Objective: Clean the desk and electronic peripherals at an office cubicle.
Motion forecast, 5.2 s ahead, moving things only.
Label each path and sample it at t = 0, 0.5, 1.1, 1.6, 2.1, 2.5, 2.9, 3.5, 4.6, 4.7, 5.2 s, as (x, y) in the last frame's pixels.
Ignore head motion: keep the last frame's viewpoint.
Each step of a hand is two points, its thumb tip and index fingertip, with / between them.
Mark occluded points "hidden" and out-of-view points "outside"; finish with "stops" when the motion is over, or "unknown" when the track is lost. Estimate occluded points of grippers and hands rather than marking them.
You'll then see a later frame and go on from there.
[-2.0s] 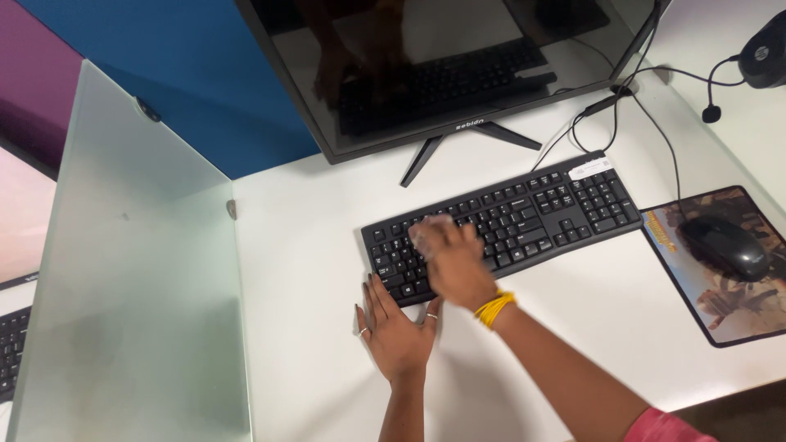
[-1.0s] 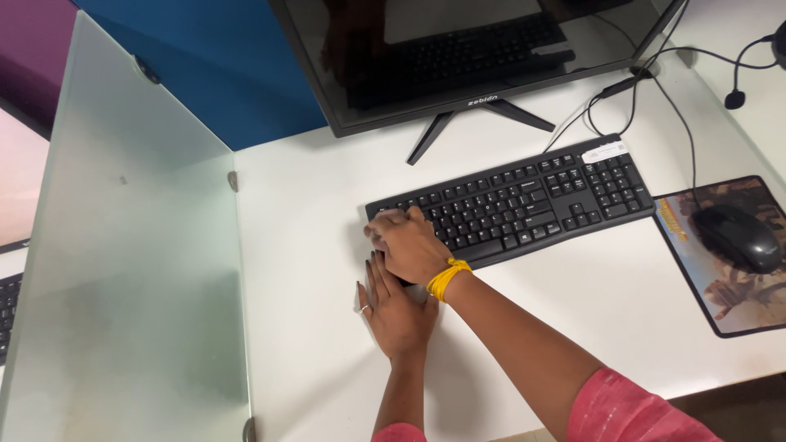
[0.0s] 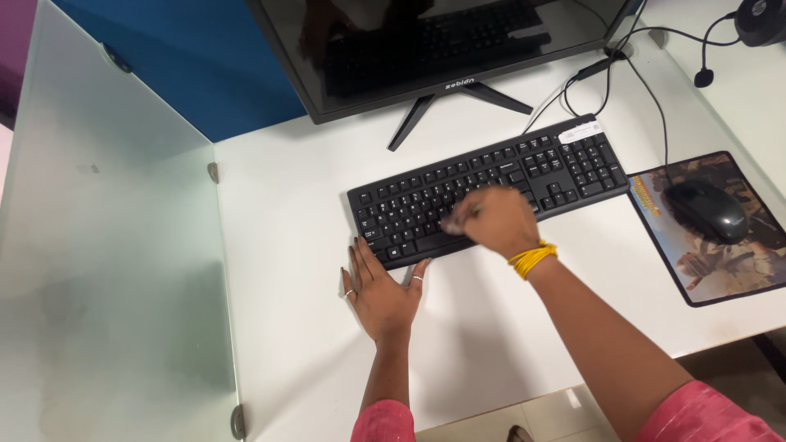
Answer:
pink patterned cloth: (458, 220) (427, 252) (548, 212) (470, 250) (433, 256) (444, 247) (437, 246) (442, 242) (434, 248) (438, 249) (488, 228)
left hand: (427, 260)/(357, 240) (404, 256)/(358, 239) (397, 255)/(358, 239) (396, 256)/(359, 238) (392, 254)/(358, 236) (391, 256)/(356, 237) (390, 255)/(356, 237) (391, 257)/(354, 238) (392, 255)/(355, 237) (395, 255)/(355, 237) (423, 262)/(349, 236)
right hand: (456, 220)/(461, 215) (438, 268)/(421, 244) (531, 239)/(539, 207) (466, 273)/(469, 243) (435, 292)/(426, 261) (442, 279)/(436, 242) (437, 277)/(426, 240) (437, 279)/(428, 235) (435, 281)/(423, 261) (437, 279)/(426, 261) (472, 249)/(484, 229)

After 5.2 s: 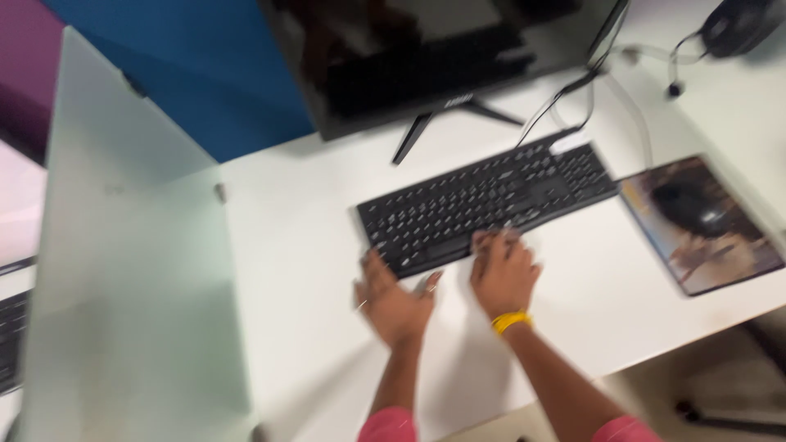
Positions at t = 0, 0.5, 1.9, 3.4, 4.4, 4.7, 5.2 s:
pink patterned cloth: (494, 239) (467, 257) (408, 279) (444, 222) (420, 207) (452, 181) (376, 242)
left hand: (435, 274)/(362, 252) (415, 280)/(365, 240) (388, 266)/(362, 240) (379, 263)/(355, 234) (381, 261)/(363, 237) (379, 261)/(360, 239) (403, 269)/(360, 234)
right hand: (479, 260)/(490, 240) (460, 282)/(462, 262) (410, 308)/(400, 280) (452, 254)/(442, 229) (418, 228)/(414, 203) (437, 203)/(445, 196) (380, 254)/(368, 225)

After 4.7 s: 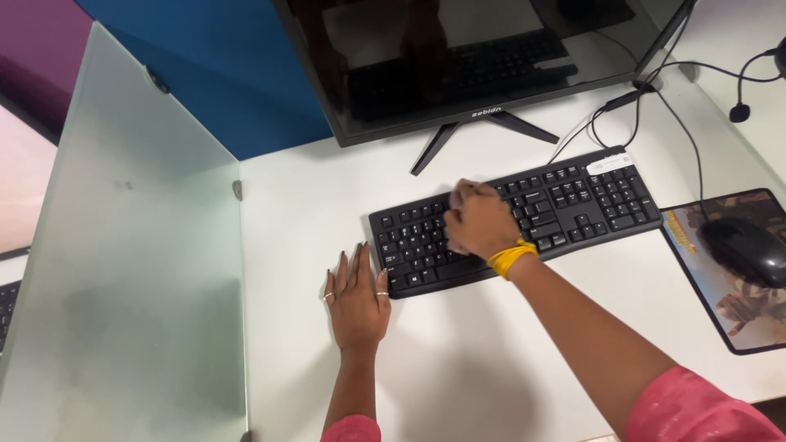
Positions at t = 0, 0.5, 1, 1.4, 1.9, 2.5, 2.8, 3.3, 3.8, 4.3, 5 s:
pink patterned cloth: (465, 194) (378, 253) (386, 259) (359, 262) (278, 218) (354, 268) (362, 299) (353, 322) (370, 376) (445, 396) (424, 336)
left hand: (382, 272)/(365, 247) (405, 283)/(364, 244) (388, 280)/(365, 264) (356, 286)/(339, 258) (301, 236)/(275, 209) (359, 284)/(358, 261) (358, 317)/(365, 295) (353, 343)/(355, 321) (376, 405)/(374, 375) (448, 434)/(450, 396) (316, 375)/(312, 347)
right hand: (447, 216)/(458, 209) (381, 268)/(372, 235) (428, 311)/(431, 299) (420, 308)/(429, 303) (417, 304)/(428, 300) (421, 302)/(433, 300) (420, 302)/(432, 300) (427, 305)/(441, 304) (449, 339)/(464, 340) (469, 324)/(477, 334) (478, 309)/(482, 318)

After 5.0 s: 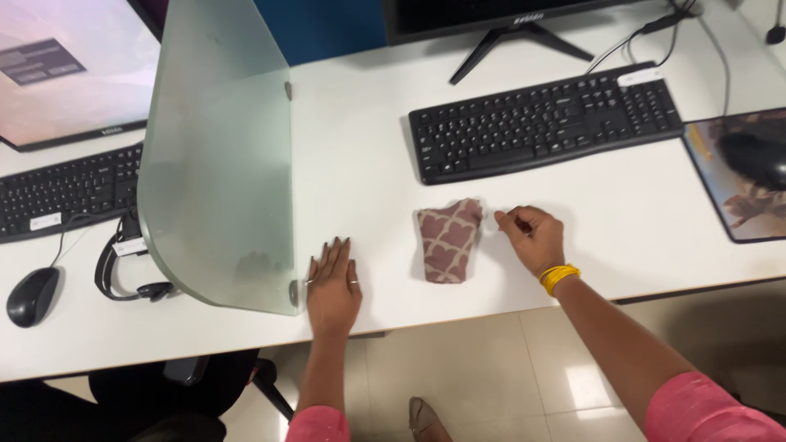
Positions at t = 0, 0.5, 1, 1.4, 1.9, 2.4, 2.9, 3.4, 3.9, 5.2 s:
pink patterned cloth: (448, 239) (456, 238) (437, 220) (416, 230) (588, 183) (522, 200) (392, 257) (510, 200) (452, 214) (535, 211)
left hand: (350, 264)/(348, 241) (360, 263)/(350, 236) (358, 257)/(351, 236) (358, 257)/(351, 236) (355, 259)/(351, 236) (357, 257)/(351, 234) (357, 259)/(352, 234) (354, 259)/(351, 234) (353, 262)/(350, 237) (561, 258)/(559, 212)
right hand: (500, 216)/(503, 227) (461, 212)/(470, 209) (420, 255)/(422, 220) (401, 274)/(395, 237) (550, 208)/(569, 171) (505, 230)/(511, 190) (396, 296)/(381, 264) (498, 231)/(498, 198) (461, 249)/(445, 220) (585, 211)/(594, 191)

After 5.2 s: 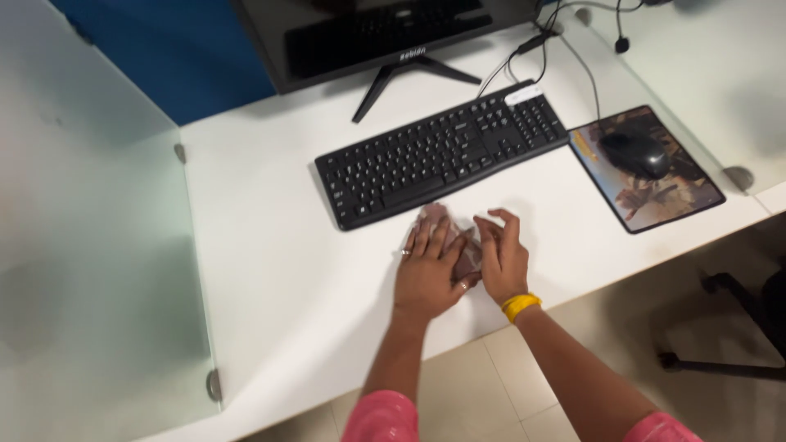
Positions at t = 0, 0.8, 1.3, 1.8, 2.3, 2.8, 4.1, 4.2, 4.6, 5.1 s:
pink patterned cloth: (447, 239) (452, 223) (450, 222) (453, 213) stops
black wired mouse: (635, 153) (635, 153) (637, 149) (654, 156) (655, 167) (643, 148) (661, 134) stops
black keyboard with white sticker: (442, 155) (442, 155) (442, 155) (442, 155) (442, 155) (442, 155) (442, 155) (442, 155) (454, 141) (454, 146)
left hand: (477, 281)/(467, 237) (471, 243)/(468, 215) (488, 233)/(459, 196) (629, 192)/(601, 157) (629, 196)/(612, 165) (633, 194)/(616, 164) (469, 164)/(439, 152) (424, 176)/(385, 169) (381, 200)/(343, 193) (370, 201)/(343, 193)
right hand: (487, 233)/(492, 213) (487, 224)/(490, 210) (631, 157)/(651, 128) (647, 157)/(690, 127) (648, 176)/(681, 144) (636, 160)/(655, 130) (615, 160)/(624, 136) (589, 154)/(603, 125) (549, 143)/(577, 111) (554, 138)/(576, 114)

